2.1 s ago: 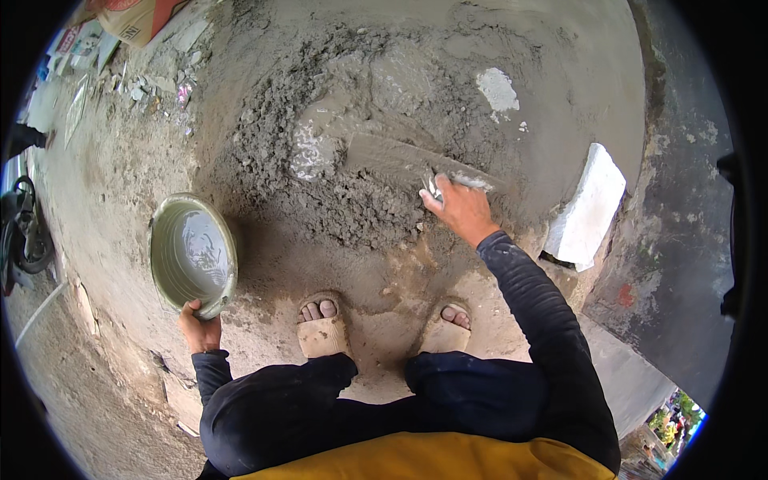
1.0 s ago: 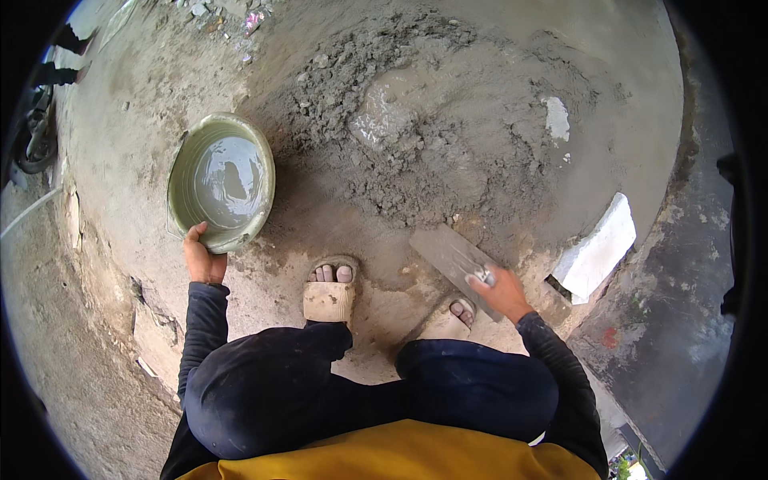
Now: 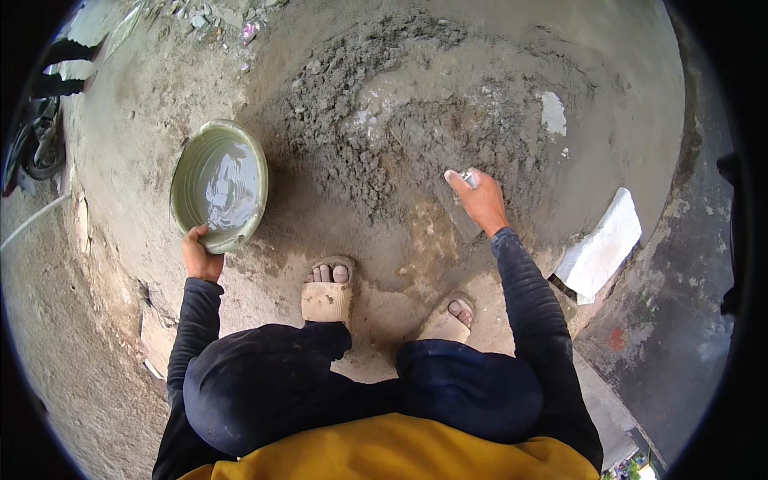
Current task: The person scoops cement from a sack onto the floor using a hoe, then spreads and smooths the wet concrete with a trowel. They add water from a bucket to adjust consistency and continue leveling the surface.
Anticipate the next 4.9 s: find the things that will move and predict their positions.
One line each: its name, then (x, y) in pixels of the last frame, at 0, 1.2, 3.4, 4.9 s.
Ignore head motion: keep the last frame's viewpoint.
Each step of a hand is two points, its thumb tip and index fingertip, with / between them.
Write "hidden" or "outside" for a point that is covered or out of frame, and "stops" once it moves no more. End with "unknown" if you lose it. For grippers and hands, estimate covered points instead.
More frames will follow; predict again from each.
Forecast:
green plastic bucket: (220, 186) (233, 188) (360, 5) (208, 191)
rectangular steel trowel: (454, 182) (393, 186) (485, 195) (405, 93)
left hand: (203, 227)/(209, 216) (214, 231)/(218, 224) (309, 12)/(301, 1) (190, 232)/(192, 230)
right hand: (457, 179)/(467, 187) (401, 184)/(427, 184) (502, 201)/(510, 204) (405, 96)/(399, 110)

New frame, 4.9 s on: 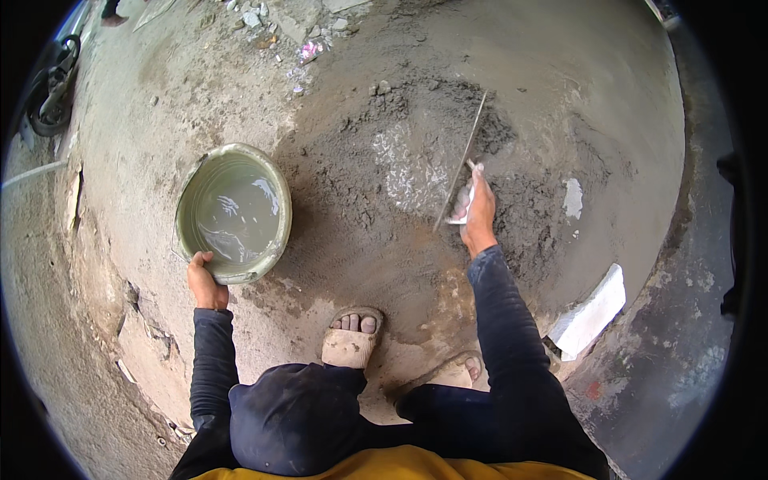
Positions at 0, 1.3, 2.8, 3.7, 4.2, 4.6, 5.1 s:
green plastic bucket: (234, 214) (223, 191) (214, 203) (204, 200) (202, 199) (200, 197) (198, 193)
rectangular steel trowel: (462, 166) (509, 303) (476, 254) (514, 300) (523, 300) (537, 315) (526, 321)
left hand: (207, 253)/(209, 251) (428, 138)/(433, 136) (184, 231)/(191, 226) (180, 227)/(186, 225) (177, 225)/(186, 222) stops
right hand: (464, 170)/(451, 179) (533, 313)/(536, 309) (492, 261)/(496, 264) (528, 300)/(518, 310) (534, 309)/(517, 310) (545, 324)/(533, 331) (535, 336)/(527, 340)

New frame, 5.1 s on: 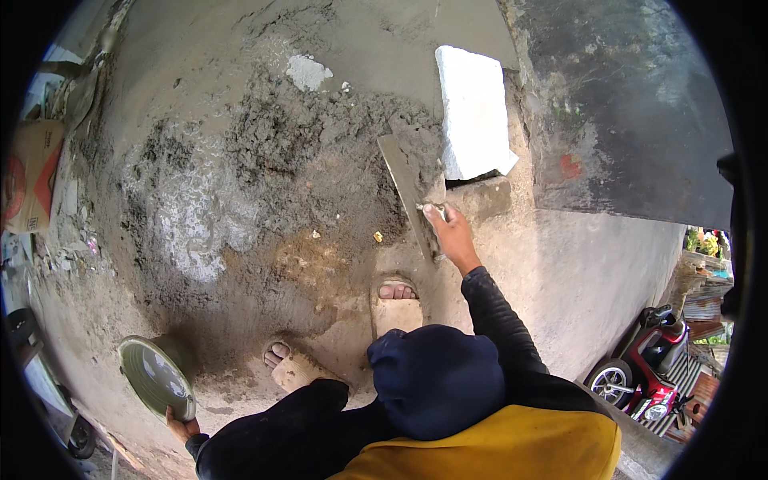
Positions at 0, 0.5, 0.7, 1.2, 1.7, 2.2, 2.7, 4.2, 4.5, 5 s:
green plastic bucket: (158, 376) (158, 374) (160, 375) (188, 330) (153, 333) (144, 338) (168, 352) (168, 371) (168, 377) (187, 377)
rectangular steel trowel: (410, 197) (431, 160) (417, 154) (452, 143) (369, 151) (430, 163) (347, 135) (321, 121) (328, 63) (353, 39)
left hand: (166, 405)/(169, 397) (166, 405)/(167, 397) (172, 408)/(171, 398) (177, 379)/(167, 373) (153, 382)/(152, 379) (146, 387)/(153, 383) (177, 399)/(179, 398) (178, 396)/(186, 395) stops
right hand: (429, 201)/(438, 205) (432, 171)/(453, 171) (429, 160)/(449, 164) (454, 136)/(455, 133) (377, 152)/(395, 155) (432, 158)/(450, 168) (347, 134)/(366, 144) (327, 133)/(349, 120) (338, 67)/(359, 62) (353, 29)/(377, 44)

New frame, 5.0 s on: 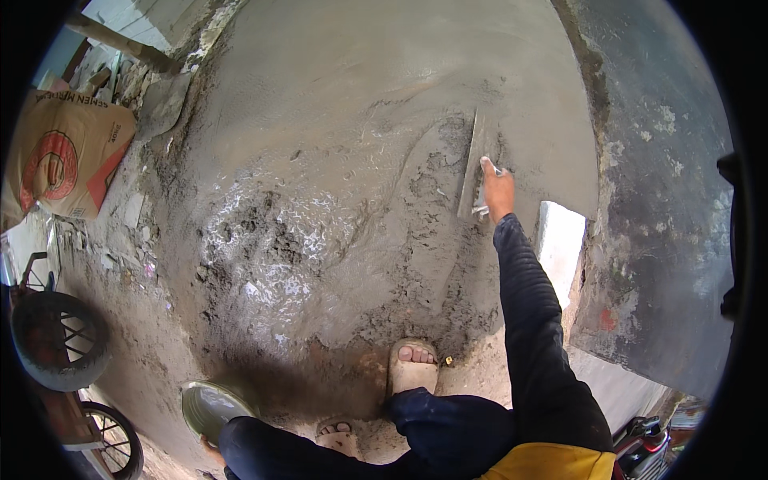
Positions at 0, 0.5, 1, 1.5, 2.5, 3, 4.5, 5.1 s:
green plastic bucket: (217, 410) (203, 411) (203, 412) (199, 405) (198, 403) (196, 395) (204, 399) (212, 403)
rectangular steel trowel: (476, 166) (374, 187) (515, 197) (506, 243) (438, 281) (516, 219) (467, 215) (502, 181)
right hand: (482, 160)/(493, 175) (386, 198)/(403, 184) (517, 191)/(527, 202) (502, 248)/(516, 252) (445, 296)/(461, 292) (517, 228)/(528, 234) (477, 224)/(492, 226) (508, 176)/(511, 190)

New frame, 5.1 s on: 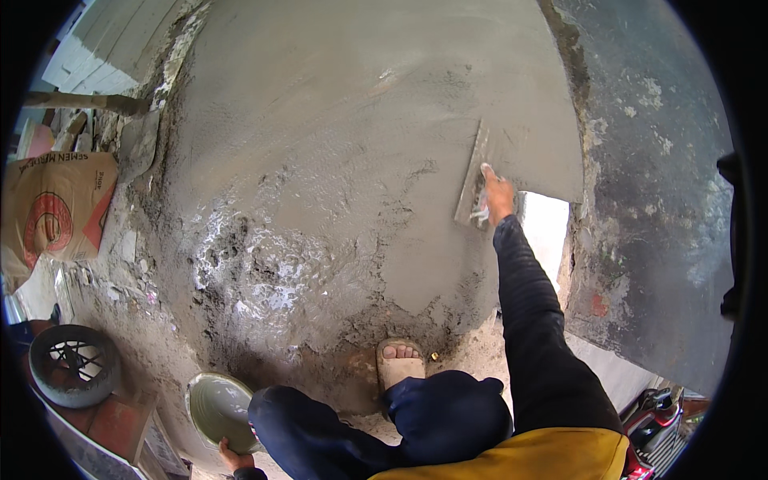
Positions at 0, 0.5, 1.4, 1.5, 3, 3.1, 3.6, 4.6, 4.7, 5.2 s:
green plastic bucket: (224, 410) (232, 412) (243, 406) (242, 405) (240, 398) (239, 397) (243, 409) (210, 408) stops
rectangular steel trowel: (476, 174) (446, 133) (273, 268) (277, 268) (263, 169) (264, 158) (238, 270) (254, 337) (234, 349) (226, 328)
left hand: (222, 438)/(226, 431) (226, 443)/(227, 439) (242, 441)/(235, 436) (240, 440)/(231, 435) (236, 430)/(228, 429) (236, 428)/(226, 426) (248, 442)/(238, 438) (200, 447)/(201, 445) (194, 437)/(197, 438) (195, 434)/(198, 436)
right hand: (481, 169)/(488, 181) (447, 129)/(465, 131) (277, 261)/(290, 233) (290, 271)/(299, 244) (249, 176)/(266, 152) (249, 157)/(272, 143) (227, 272)/(239, 242) (260, 366)/(264, 348) (246, 376)/(249, 356) (234, 352)/(241, 331)

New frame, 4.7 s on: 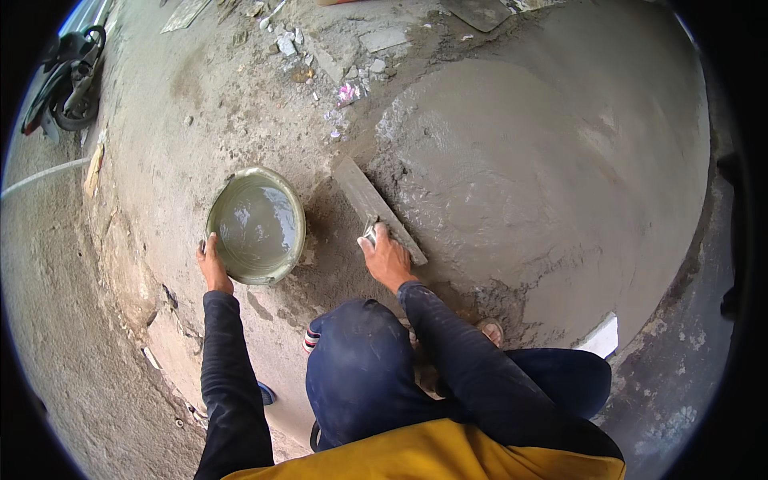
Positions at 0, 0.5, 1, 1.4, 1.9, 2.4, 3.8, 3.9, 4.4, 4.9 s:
green plastic bucket: (256, 226) (256, 228) (257, 229) (254, 229) (248, 229) (238, 218) (233, 202) (230, 201) (229, 203) (244, 212)
rectangular steel trowel: (377, 211) (393, 189) (485, 211) (417, 134) (463, 147) (527, 252) (466, 307) (467, 319) (503, 331) (491, 292)
left hand: (210, 238)/(202, 241) (212, 236)/(205, 240) (211, 235)/(208, 238) (212, 235)/(207, 238) (205, 234)/(202, 238) (203, 223)/(202, 229) (195, 213)/(194, 216) (196, 211)/(197, 214) (193, 212)/(195, 218) (202, 222)/(199, 224)
right hand: (364, 242)/(379, 229) (382, 214)/(400, 204) (500, 202)/(484, 211) (410, 138)/(425, 147) (453, 147)/(461, 158) (521, 249)/(514, 256) (453, 332)/(463, 327) (454, 338)/(464, 335) (490, 348)/(497, 353) (475, 312)/(487, 315)

